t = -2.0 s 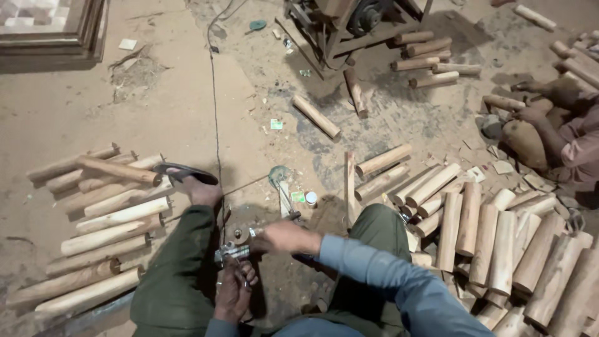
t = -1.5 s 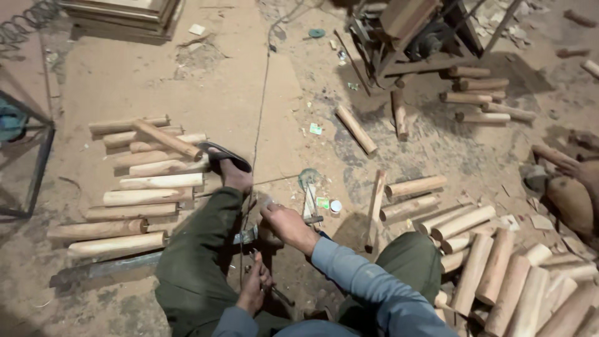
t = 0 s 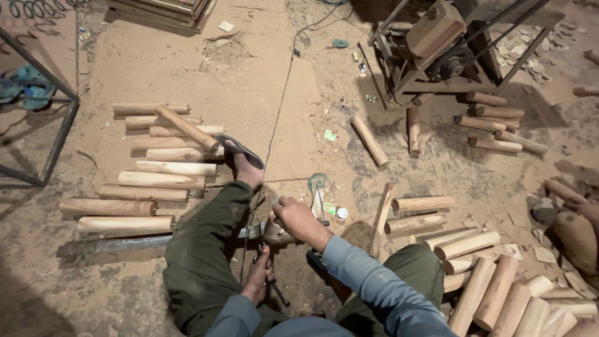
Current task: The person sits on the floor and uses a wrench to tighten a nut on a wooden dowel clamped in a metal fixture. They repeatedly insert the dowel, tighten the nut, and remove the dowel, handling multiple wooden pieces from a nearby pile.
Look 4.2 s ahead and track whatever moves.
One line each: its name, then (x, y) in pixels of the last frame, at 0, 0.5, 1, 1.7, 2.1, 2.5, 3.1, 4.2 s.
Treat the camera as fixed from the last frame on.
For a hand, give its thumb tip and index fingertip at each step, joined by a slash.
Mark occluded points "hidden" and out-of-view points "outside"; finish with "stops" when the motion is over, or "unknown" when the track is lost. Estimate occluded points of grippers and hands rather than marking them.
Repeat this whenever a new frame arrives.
left hand: (268, 249)/(269, 263) (265, 246)/(264, 260) (263, 245)/(264, 262) (263, 244)/(266, 251) stops
right hand: (280, 219)/(280, 213) (276, 218)/(275, 211) (279, 221)/(275, 212) (278, 209)/(283, 204) stops

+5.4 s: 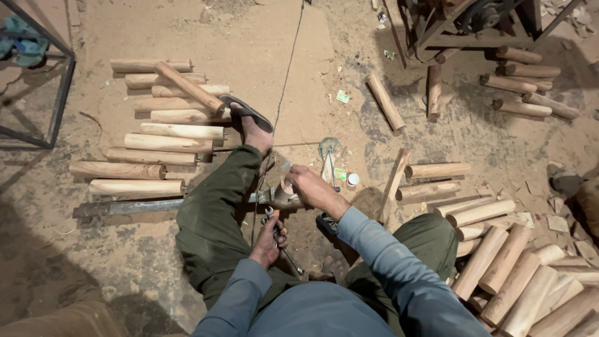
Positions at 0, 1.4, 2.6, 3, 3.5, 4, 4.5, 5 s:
pair of steel wrenches: (280, 241) (280, 241) (280, 235) (242, 223) (268, 264) (289, 271) (285, 181) (296, 182)
metal clamp handle rod: (331, 169) (331, 169) (331, 169) (331, 169) (331, 169) (331, 169) (329, 188) (332, 184)
left hand: (274, 215)/(278, 226) (274, 216)/(279, 226) (261, 201)/(262, 220) (234, 204)/(237, 215) (263, 238)/(265, 249) (278, 240)/(283, 245) (294, 173)/(287, 181) (294, 179)/(295, 180)
right hand: (293, 188)/(287, 182) (289, 185)/(291, 181) (310, 226)/(310, 230) (304, 248)/(306, 244) (296, 245)/(293, 240) (293, 241)/(293, 235) (322, 169)/(330, 166) (330, 169)/(330, 175)

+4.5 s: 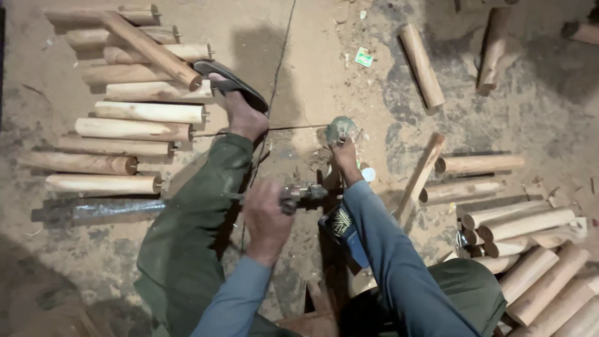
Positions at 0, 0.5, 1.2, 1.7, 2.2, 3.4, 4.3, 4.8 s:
pair of steel wrenches: (276, 198) (292, 196) (295, 183) (290, 190) (294, 194) (221, 235) (243, 235) (242, 219)
metal clamp handle rod: (337, 168) (342, 166) (344, 195) (353, 166) (351, 208) hidden hidden hidden
left hand: (288, 186)/(278, 197) (289, 193)/(290, 193) (303, 173)/(291, 176) (302, 178)/(293, 182) (308, 182)/(296, 189) (216, 208)/(225, 220) (239, 215)/(242, 221) (246, 202)/(251, 199)
right hand: (330, 138)/(341, 133) (340, 140)/(340, 147) (340, 183)/(341, 183) (362, 139)/(352, 154) (345, 176)/(347, 178) (263, 232)/(270, 194) (325, 180)/(326, 167) (492, 285)/(502, 286)

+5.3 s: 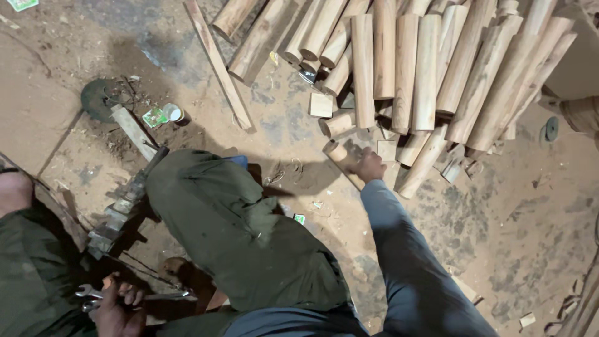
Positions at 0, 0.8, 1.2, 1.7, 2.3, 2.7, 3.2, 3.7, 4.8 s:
pair of steel wrenches: (126, 297) (181, 321) (181, 316) (186, 317) (182, 319) outside (81, 286) (76, 278) (90, 275)
wooden dowel with drilled end: (348, 165) (323, 125) (180, 245) (140, 293) (117, 324) (113, 316) hidden hidden hidden
blue box of bolts: (239, 164) (239, 164) (239, 164) (239, 164) (239, 164) (239, 164) (239, 164) (253, 204) (288, 191)
metal clamp handle rod: hidden hidden hidden hidden hidden hidden (228, 181) (218, 184) (233, 199)
left hand: (109, 277)/(118, 275) (155, 307)/(163, 302) (158, 303)/(162, 305) (161, 303)/(166, 304) (161, 306)/(167, 305) (109, 329)/(124, 326) (77, 282)/(77, 289) (79, 269)/(78, 280) (86, 269)/(83, 276)
right hand: (343, 169)/(361, 150) (315, 144)/(321, 122) (195, 234)/(201, 210) (153, 283)/(143, 255) (154, 307)/(108, 308) (144, 312)/(104, 307) (224, 201)/(223, 182) (252, 194)/(249, 189) (242, 207)/(240, 191)

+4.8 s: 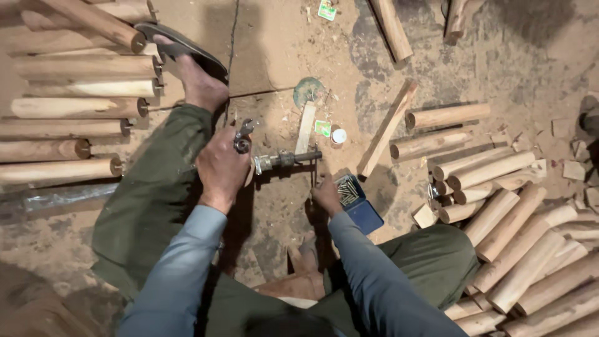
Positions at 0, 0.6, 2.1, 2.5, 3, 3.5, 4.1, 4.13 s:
pair of steel wrenches: (242, 139) (240, 140) (241, 147) (242, 145) (247, 143) (245, 146) (240, 150) (238, 148)
metal clamp handle rod: (314, 171) (308, 129) (319, 137) (310, 132) (318, 151) (318, 180) (317, 172) (316, 169)
left hand: (245, 132)/(237, 135) (245, 134)/(234, 139) (249, 143)/(238, 143) (247, 140)/(237, 146) (249, 148)/(243, 148) (249, 145)/(239, 150) (244, 155)/(237, 154) (243, 156)/(236, 154)
right hand: (315, 182)/(323, 171) (308, 124)/(310, 125) (319, 126)/(322, 125) (308, 113)/(314, 111) (319, 170)/(317, 170) (324, 180)/(316, 185) (321, 178)/(318, 179) (322, 178)/(319, 179)

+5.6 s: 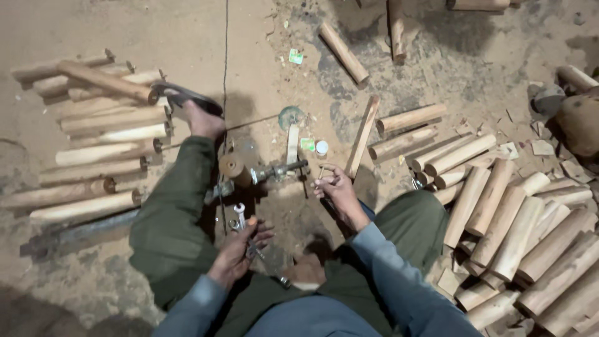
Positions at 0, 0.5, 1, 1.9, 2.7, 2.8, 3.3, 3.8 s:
pair of steel wrenches: (255, 246) (281, 258) (277, 261) (276, 260) (276, 262) (274, 259) (258, 245) (259, 235)
small threaded bolt: (321, 175) (295, 228) (292, 236) (288, 240) (285, 238) (282, 241) hidden hidden
left hand: (251, 221)/(261, 223) (276, 235)/(287, 231) (278, 237)/(284, 239) (278, 235)/(280, 243) (272, 233)/(277, 241) (270, 231)/(275, 237) (267, 225)/(272, 229) (265, 222)/(271, 230)
right hand: (322, 185)/(322, 175) (302, 231)/(299, 224) (299, 239)/(297, 233) (296, 240)/(300, 241) (294, 239)/(294, 242) (289, 247)/(288, 247) (275, 277)/(274, 271) (285, 267)/(280, 262)

